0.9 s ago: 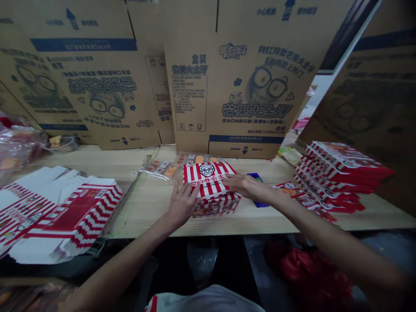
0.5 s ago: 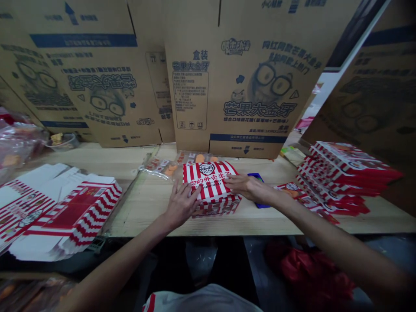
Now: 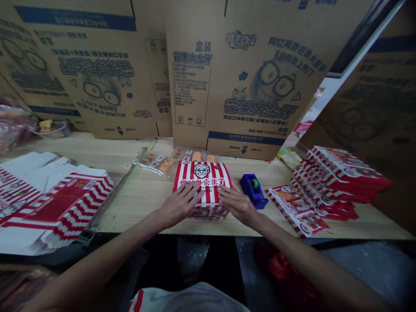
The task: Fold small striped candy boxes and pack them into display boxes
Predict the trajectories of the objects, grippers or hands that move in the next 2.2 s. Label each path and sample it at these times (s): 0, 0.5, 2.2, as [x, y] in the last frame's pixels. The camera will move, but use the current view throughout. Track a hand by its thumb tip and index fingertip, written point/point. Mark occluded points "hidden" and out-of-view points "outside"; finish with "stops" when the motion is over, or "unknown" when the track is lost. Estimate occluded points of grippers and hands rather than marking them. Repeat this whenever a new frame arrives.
left hand: [198, 208]/[203, 192] [196, 209]/[199, 196] [196, 194]/[199, 187]
right hand: [223, 203]/[215, 198] [224, 212]/[214, 207] [261, 206]/[257, 210]

